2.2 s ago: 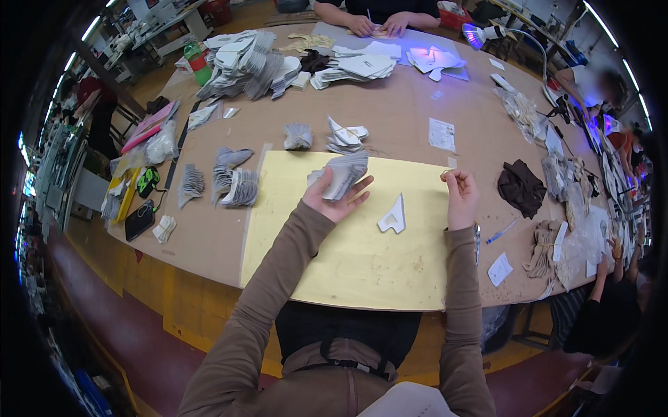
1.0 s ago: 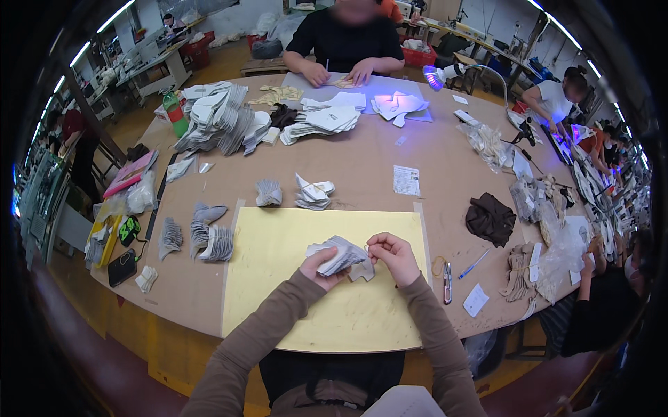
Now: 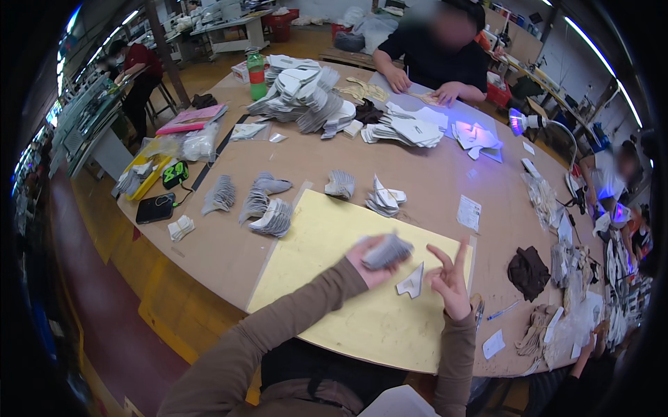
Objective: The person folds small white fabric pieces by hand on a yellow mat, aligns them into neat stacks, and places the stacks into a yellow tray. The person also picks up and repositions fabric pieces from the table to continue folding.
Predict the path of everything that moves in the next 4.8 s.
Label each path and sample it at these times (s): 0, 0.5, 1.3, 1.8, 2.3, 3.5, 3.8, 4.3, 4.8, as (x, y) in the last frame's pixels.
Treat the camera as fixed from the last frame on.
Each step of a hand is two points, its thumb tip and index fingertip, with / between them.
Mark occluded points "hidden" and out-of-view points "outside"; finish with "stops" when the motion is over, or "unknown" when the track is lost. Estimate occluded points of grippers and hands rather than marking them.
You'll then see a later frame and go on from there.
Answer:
stack of grey-white fabric pieces: (386, 251) (386, 260) (360, 225) (366, 225) (356, 224) (385, 260) (393, 258) (415, 245) (428, 243)
single white fabric piece: (411, 283) (419, 260) hidden hidden hidden hidden hidden hidden hidden
left hand: (377, 232)/(398, 239) (390, 250)/(401, 248) (345, 205)/(375, 209) (349, 207)/(385, 211) (342, 209)/(380, 212) (390, 270)/(386, 228) (391, 276)/(395, 236) (404, 266)/(410, 236) (431, 258)/(433, 238)
right hand: (432, 280)/(445, 240) (426, 267)/(424, 260) (378, 403)/(372, 399) (432, 230)/(425, 224) (429, 245)/(423, 233) (374, 283)/(396, 236) (378, 272)/(399, 236) (399, 255)/(416, 229) (414, 246)/(429, 229)

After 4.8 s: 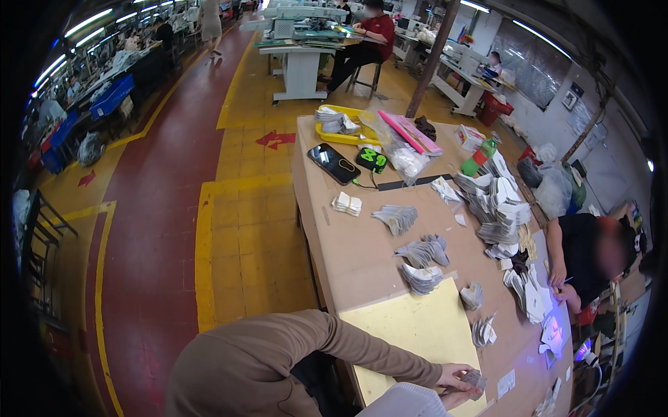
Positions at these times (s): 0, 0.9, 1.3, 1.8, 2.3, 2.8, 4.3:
stack of grey-white fabric pieces: (473, 379) (451, 414) outside outside outside (456, 399) (422, 413)
left hand: (467, 391)/(477, 379) (446, 410)/outside outside outside outside (434, 396)/(446, 371) (393, 412)/(427, 396)
right hand: (466, 373)/(478, 371) (451, 393)/(473, 388) (422, 407)/(451, 398) outside outside outside (428, 412)/(431, 405)

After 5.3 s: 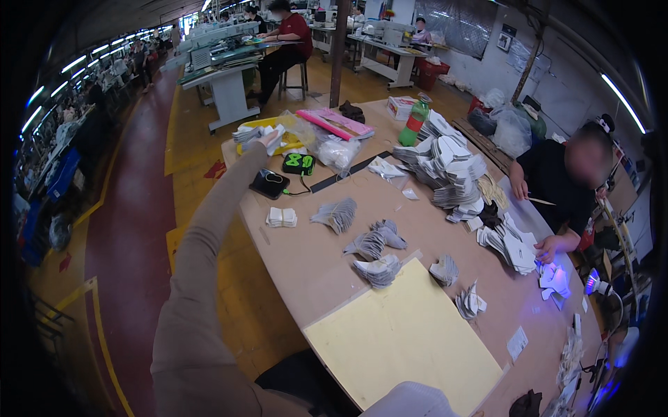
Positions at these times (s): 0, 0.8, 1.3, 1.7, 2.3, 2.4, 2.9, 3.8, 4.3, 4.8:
small grey fabric bundle: (445, 271) (445, 271) (445, 271) (445, 271) (436, 286) (431, 324) (418, 355) (410, 397) (413, 409) (446, 309)
left hand: (279, 131)/(275, 135) (323, 190)/(326, 182) (388, 237)/(396, 214) (444, 269)/(453, 250) (427, 302)/(446, 262) (415, 335)/(447, 294) (408, 365)/(435, 337) (408, 413)/(426, 390) outside/(425, 401) (445, 319)/(449, 291)
right hand: (428, 386)/(429, 381) (427, 398)/(427, 394) outside outside outside outside outside outside/(411, 416) outside (402, 413)/(405, 408)

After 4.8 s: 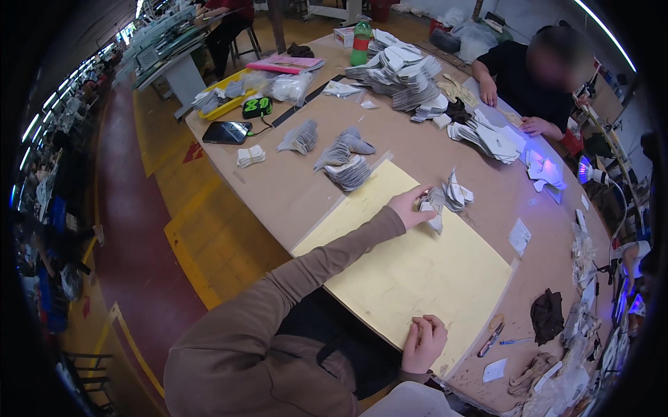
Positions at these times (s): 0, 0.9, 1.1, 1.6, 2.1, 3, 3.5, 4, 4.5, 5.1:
small grey fabric bundle: (432, 206) (398, 190) (398, 190) (398, 190) (398, 190) (425, 169) (344, 124) (349, 137) stops
pointed white fabric bundle: (456, 194) (456, 194) (456, 194) (456, 194) (456, 194) (458, 195) (372, 140) (375, 145) stops
large grey-white fabric bundle: (350, 172) (363, 183) (360, 189) (404, 290) (407, 280) (407, 280) (407, 280) (412, 291) (397, 291) (393, 296)
curved grey fabric bundle: (333, 156) (333, 156) (333, 156) (333, 156) (342, 168) (425, 242) stops
left hand: (433, 216)/(430, 188) (356, 194)/(350, 179) (356, 197)/(348, 174) (377, 240)/(368, 195) (348, 186)/(339, 162) (448, 198)/(468, 182) (368, 144)/(380, 126) (402, 310)/(421, 276) (390, 299)/(412, 281) (387, 300)/(406, 288)
right hand: (417, 327)/(419, 322) (416, 325)/(418, 320) (416, 325)/(419, 320) (416, 326)/(421, 319) (415, 324)/(419, 318) (414, 323)/(418, 319) (410, 323)/(415, 318) (417, 323)/(421, 317) (399, 301)/(400, 302) (397, 303)/(398, 303)

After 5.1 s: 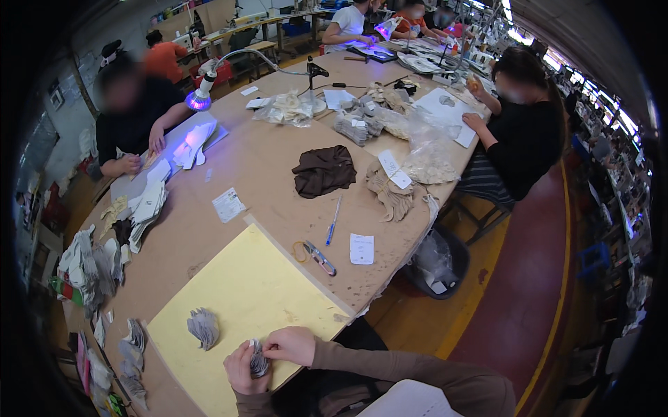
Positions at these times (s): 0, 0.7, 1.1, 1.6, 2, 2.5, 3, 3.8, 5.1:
large grey-white fabric bundle: (257, 359) (263, 348) (225, 321) (227, 293) (235, 298) (226, 299) stops
thin yellow rubber band: (263, 345) (284, 307) (296, 354) (327, 284) (350, 229) stops
left hand: (267, 358)/(249, 346) (273, 365)/(253, 332) (214, 331)/(207, 307) (236, 302)/(220, 283) (253, 319)/(228, 293) (229, 346)/(219, 333) (250, 388)/(247, 383) (256, 381)/(252, 374) (254, 386)/(252, 378)
right hand: (265, 355)/(269, 350) (295, 295)/(294, 303) (302, 348)/(301, 346) (326, 301)/(323, 289) (329, 361)/(323, 360) (335, 308)/(335, 301) (350, 294)/(353, 287) (370, 271)/(375, 263) (355, 300)/(360, 290)

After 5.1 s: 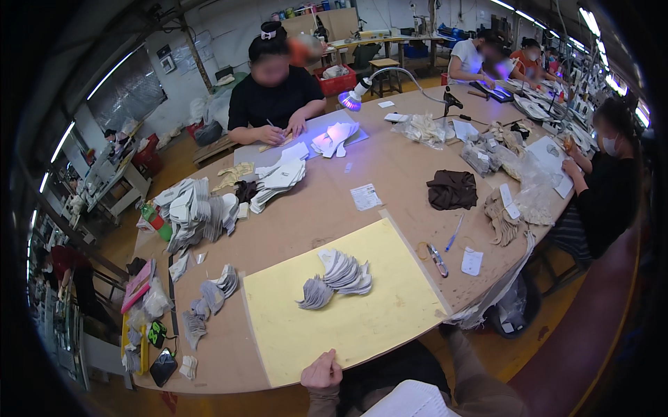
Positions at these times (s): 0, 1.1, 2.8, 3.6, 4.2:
curved grey fabric bundle: (315, 293) (315, 293) (311, 288) (371, 322) (352, 310)
left hand: (328, 359)/(331, 351) (321, 313)/(290, 289) (283, 285)/(313, 267) (375, 331)/(380, 302) (368, 328)/(355, 287)
right hand: (437, 315)/(443, 308) (412, 314)/(422, 318) (414, 306)/(415, 304) (383, 308)/(384, 304) (375, 330)/(377, 333)

